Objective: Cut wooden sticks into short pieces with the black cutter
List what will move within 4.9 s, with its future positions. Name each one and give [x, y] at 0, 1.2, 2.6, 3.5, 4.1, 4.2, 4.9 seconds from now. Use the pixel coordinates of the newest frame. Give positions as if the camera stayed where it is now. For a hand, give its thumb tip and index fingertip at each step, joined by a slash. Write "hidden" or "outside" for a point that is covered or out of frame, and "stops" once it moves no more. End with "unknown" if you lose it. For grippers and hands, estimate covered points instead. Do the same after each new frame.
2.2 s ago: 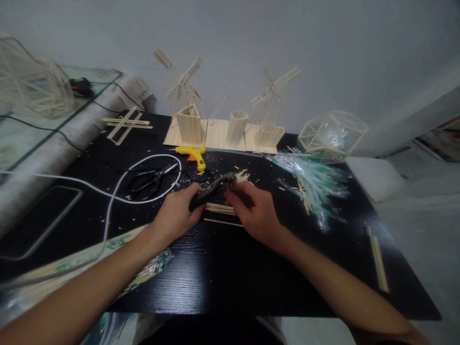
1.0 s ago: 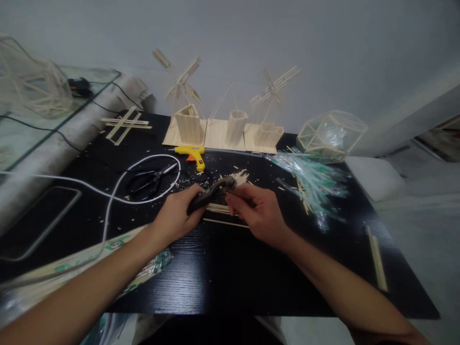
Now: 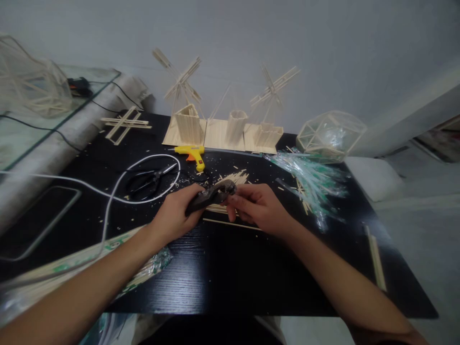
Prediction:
black cutter: [209, 196] [207, 190] [154, 160] [190, 161] [213, 160] [214, 162] [204, 167]
thin wooden stick: hidden [247, 212] [207, 205] [222, 208] [224, 202] [223, 203] [219, 200]
thin wooden stick: [231, 224] [231, 224] [230, 224] [221, 216] [228, 212] [227, 212] [224, 206]
left hand: [202, 204]/[207, 199] [209, 198]/[203, 205] [186, 168]/[180, 180] [213, 187]/[203, 189] [227, 192]/[219, 186] [227, 193]/[218, 188] [221, 194]/[216, 190]
right hand: [227, 197]/[225, 209] [227, 188]/[222, 199] [237, 230]/[236, 222] [222, 210]/[216, 212] [223, 203]/[221, 206] [222, 204]/[219, 208] [215, 208]/[214, 213]

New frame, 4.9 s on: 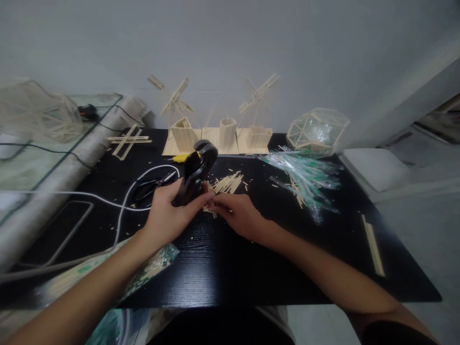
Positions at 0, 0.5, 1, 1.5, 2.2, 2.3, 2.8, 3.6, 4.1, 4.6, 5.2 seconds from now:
black cutter: [195, 172] [193, 173] [199, 173] [194, 175] [183, 181] [183, 186] [193, 196] [192, 192] [212, 190] [215, 191] [211, 192]
thin wooden stick: [212, 200] [210, 200] [212, 203] [211, 203] [211, 201] [211, 202] [211, 201] [212, 201] [244, 214] [241, 216] [228, 202]
thin wooden stick: [213, 204] [212, 204] [213, 204] [213, 205] [213, 204] [213, 204] [214, 206] [215, 205] [267, 190] [253, 188] [253, 188]
left hand: [211, 195]/[208, 191] [210, 195]/[208, 195] [214, 197]/[211, 196] [214, 197]/[212, 199] [181, 198]/[180, 185] [173, 202]/[173, 182] [174, 210]/[181, 187] [161, 205]/[171, 193] [209, 197]/[204, 198] [208, 202]/[207, 208] [206, 201]/[201, 210]
right hand: [211, 208]/[210, 213] [210, 212]/[209, 214] [211, 213]/[204, 206] [211, 213]/[210, 215] [210, 213]/[210, 218] [210, 213]/[211, 218] [209, 212]/[209, 217] [212, 211]/[212, 216] [268, 195]/[267, 193] [229, 193]/[228, 203] [221, 193]/[219, 204]

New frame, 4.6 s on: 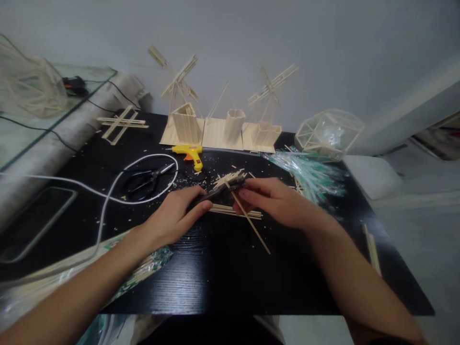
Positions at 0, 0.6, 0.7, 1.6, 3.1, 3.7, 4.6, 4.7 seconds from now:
black cutter: [219, 189] [214, 190] [214, 190] [213, 189] [205, 202] [206, 199] [212, 188] [211, 189]
thin wooden stick: [249, 220] [235, 204] [235, 204] [234, 202] [240, 228] [242, 224] [243, 222] [245, 227]
left hand: [211, 201]/[208, 207] [209, 200]/[201, 208] [209, 200]/[200, 209] [208, 198]/[196, 211] [200, 211]/[208, 205] [204, 208]/[205, 207] [206, 198]/[198, 212] [206, 198]/[196, 215]
right hand: [237, 193]/[234, 204] [228, 192]/[225, 205] [228, 193]/[229, 210] [226, 190]/[227, 206] [221, 205]/[222, 221] [222, 200]/[227, 218] [222, 198]/[225, 195] [224, 208]/[225, 180]

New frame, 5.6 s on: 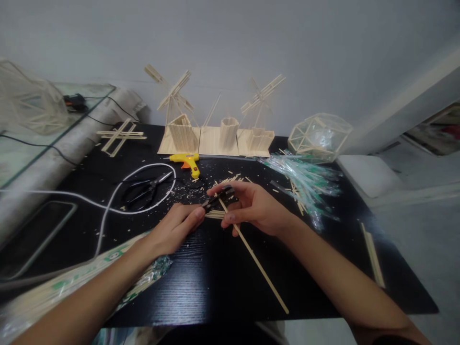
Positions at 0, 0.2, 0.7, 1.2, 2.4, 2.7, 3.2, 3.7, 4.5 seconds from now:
black cutter: [212, 200] [210, 198] [199, 179] [196, 178] [204, 185] [205, 186] [202, 181] [201, 180] [191, 172]
thin wooden stick: [250, 251] [254, 244] [260, 218] [258, 216] [246, 226] [247, 229] [243, 229] [243, 226] [238, 206]
left hand: [203, 208]/[193, 230] [204, 207]/[195, 226] [191, 187]/[191, 213] [189, 185]/[190, 211] [197, 196]/[193, 215] [200, 198]/[193, 214] [195, 196]/[197, 201] [197, 196]/[200, 196] [189, 187]/[196, 195]
right hand: [225, 223]/[213, 193] [229, 216]/[218, 183] [238, 195]/[234, 175] [240, 199]/[236, 182] [229, 201]/[223, 187] [228, 201]/[223, 185] [227, 201]/[226, 185] [229, 197]/[229, 181] [223, 206]/[224, 206]

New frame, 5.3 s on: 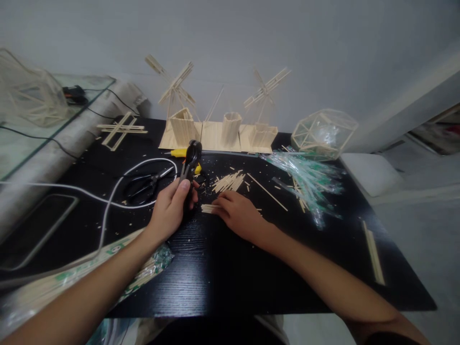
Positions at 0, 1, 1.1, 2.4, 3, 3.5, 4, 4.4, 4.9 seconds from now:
black cutter: [190, 167] [192, 168] [192, 168] [188, 166] [176, 230] [164, 238] [146, 237] [127, 206] [58, 172]
thin wooden stick: [226, 215] [236, 217] [236, 217] [236, 217] [236, 217] [236, 217] [236, 217] [236, 217] hidden
thin wooden stick: [267, 192] [268, 191] [267, 191] [238, 203] stops
green-printed plastic bag of wooden sticks: [89, 275] [89, 275] [89, 275] [89, 275] [99, 282] [101, 282] [111, 281] [139, 265] [175, 243]
left hand: [188, 180]/[197, 188] [190, 181]/[199, 190] [190, 180]/[198, 190] [205, 187]/[197, 199] [171, 246]/[163, 236] [151, 252]/[154, 239] [152, 245]/[152, 237] [158, 224]/[150, 217] [157, 206]/[139, 195]
right hand: [213, 210]/[213, 208] [270, 188]/[264, 181] [270, 188]/[264, 182] [154, 276]/[148, 254] [175, 258]/[182, 248] [205, 243]/[204, 237] [201, 231]/[201, 230] [210, 228]/[204, 233] [253, 197]/[248, 195]

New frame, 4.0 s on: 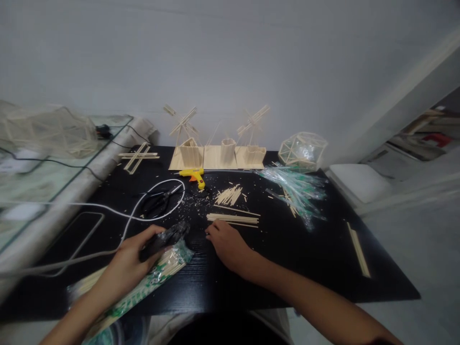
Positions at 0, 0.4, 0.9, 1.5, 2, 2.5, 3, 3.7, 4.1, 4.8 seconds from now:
black cutter: [165, 241] [155, 213] [129, 187] [165, 224] [164, 235] [138, 236] [156, 239] [103, 247] [112, 216] [136, 208]
green-printed plastic bag of wooden sticks: [135, 281] [160, 263] [190, 240] [206, 244] [202, 244] [201, 247] [206, 250] [205, 245] [206, 249] [208, 253]
left hand: [170, 247]/[169, 241] [177, 226]/[169, 223] [182, 208]/[169, 201] [200, 237]/[194, 225] [187, 236]/[186, 237] [190, 239]/[183, 236] [196, 239]/[196, 242] [177, 232]/[176, 237] [177, 231]/[175, 224] [187, 228]/[183, 222]
right hand: [208, 238]/[207, 237] [215, 235]/[210, 240] [247, 202]/[244, 201] [211, 234]/[208, 227] [220, 224]/[219, 234] [214, 241]/[212, 238] [229, 242]/[216, 252] [239, 222]/[231, 226] [236, 221]/[222, 223] [223, 224]/[219, 231]

